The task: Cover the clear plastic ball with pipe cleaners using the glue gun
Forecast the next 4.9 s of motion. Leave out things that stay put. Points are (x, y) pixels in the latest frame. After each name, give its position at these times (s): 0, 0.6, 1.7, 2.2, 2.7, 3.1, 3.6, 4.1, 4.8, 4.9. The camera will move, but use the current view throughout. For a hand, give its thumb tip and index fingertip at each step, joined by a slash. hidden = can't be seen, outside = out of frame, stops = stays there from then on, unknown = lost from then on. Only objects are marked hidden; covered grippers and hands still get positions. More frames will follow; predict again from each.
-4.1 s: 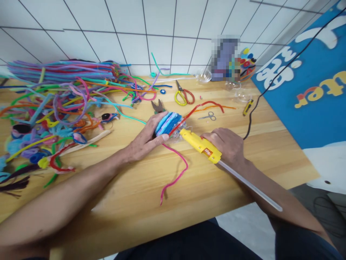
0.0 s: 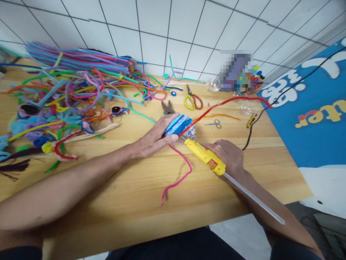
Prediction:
yellow hot glue gun: (206, 156) (208, 154) (207, 156) (212, 147) (213, 146) (206, 156) (208, 155) (212, 148) (212, 146) (211, 149)
red pipe cleaner: (222, 103) (222, 108) (221, 109) (219, 110) (218, 111) (218, 109) (208, 115) (213, 111) (214, 113) (210, 117)
right hand: (207, 152)/(202, 149) (208, 149)/(205, 147) (209, 150)/(204, 149) (211, 144)/(210, 143) (212, 144)/(210, 142) (206, 152)/(203, 149) (208, 149)/(205, 148) (211, 145)/(208, 143) stops

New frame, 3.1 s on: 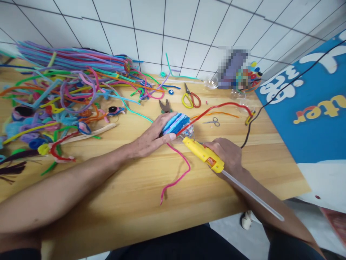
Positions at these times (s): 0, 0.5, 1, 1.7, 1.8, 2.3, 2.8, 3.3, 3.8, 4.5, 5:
yellow hot glue gun: (204, 155) (206, 153) (210, 146) (211, 144) (209, 147) (210, 146) (207, 140) (202, 129) (223, 108) (199, 103) (233, 104)
clear plastic ball with blue pipe cleaner stripes: (178, 126) (177, 126) (177, 126) (177, 126) (178, 126) (177, 126) (175, 124) (174, 120) (177, 121) (170, 106) (170, 107)
red pipe cleaner: (215, 106) (205, 113) (210, 109) (211, 110) (208, 115) (213, 109) (209, 107) (206, 99) (202, 97) (176, 94) (195, 90)
left hand: (175, 137)/(179, 113) (175, 136)/(180, 113) (175, 137)/(180, 114) (175, 137)/(179, 114) (175, 137)/(179, 114) (176, 136)/(179, 113) (176, 135)/(177, 112) (175, 125)/(175, 105) (178, 139)/(173, 107) (169, 123)/(167, 91) (174, 121)/(165, 91)
right hand: (204, 150)/(201, 147) (206, 147)/(203, 146) (209, 143)/(206, 142) (209, 142)/(206, 141) (208, 144)/(205, 142) (208, 144)/(205, 142) (206, 139)/(202, 137) (203, 130)/(200, 129) (209, 115)/(209, 115) (189, 104)/(191, 109) (218, 107)/(222, 106)

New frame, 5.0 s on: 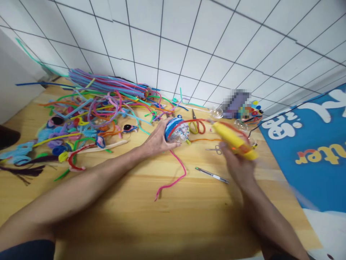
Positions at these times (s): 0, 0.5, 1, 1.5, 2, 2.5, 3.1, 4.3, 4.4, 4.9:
yellow hot glue gun: (234, 141) (232, 156) (201, 153) (197, 155) (198, 154) (202, 151) (204, 150) (205, 148) (204, 150) (195, 157)
red pipe cleaner: (201, 121) (191, 127) (191, 128) (195, 130) (201, 127) (201, 128) (196, 132) (197, 131) (198, 132) (201, 132)
left hand: (179, 144)/(175, 118) (179, 148)/(178, 123) (179, 150)/(180, 124) stops
right hand: (220, 141)/(224, 139) (219, 153)/(225, 150) (201, 153)/(197, 148) (199, 154)/(195, 152) (201, 153)/(197, 152) (203, 151)/(199, 149) (204, 151)/(201, 149) (207, 149)/(203, 148) (206, 150)/(202, 148) (198, 156)/(194, 155)

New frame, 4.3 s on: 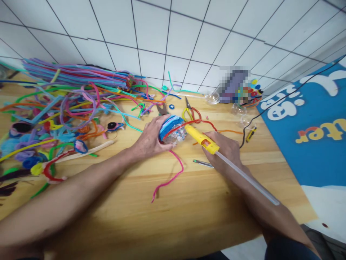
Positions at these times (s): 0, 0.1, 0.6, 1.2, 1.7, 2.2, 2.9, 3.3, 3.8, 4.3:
yellow hot glue gun: (202, 139) (201, 141) (192, 151) (193, 150) (193, 149) (196, 146) (198, 144) stops
right hand: (204, 141)/(200, 139) (203, 142)/(198, 140) (195, 149)/(191, 148) (195, 149)/(191, 147) (196, 148)/(192, 146) (197, 147)/(192, 144) (198, 144)/(195, 141) stops

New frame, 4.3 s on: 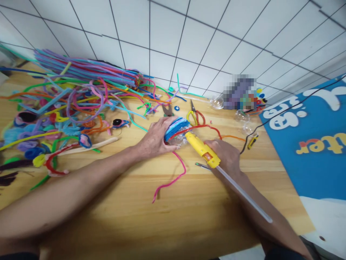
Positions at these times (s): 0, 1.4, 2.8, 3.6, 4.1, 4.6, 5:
yellow hot glue gun: (203, 149) (208, 144) (196, 156) (202, 151) (234, 122) (232, 123) (235, 125)
red pipe cleaner: (198, 126) (198, 126) (207, 124) (199, 126) (205, 114) (206, 117) (205, 120)
right hand: (204, 148)/(200, 146) (206, 143)/(203, 140) (195, 153)/(194, 154) (202, 149)/(198, 147) (230, 127)/(229, 125) (227, 124)/(227, 125) (224, 147)/(233, 137)

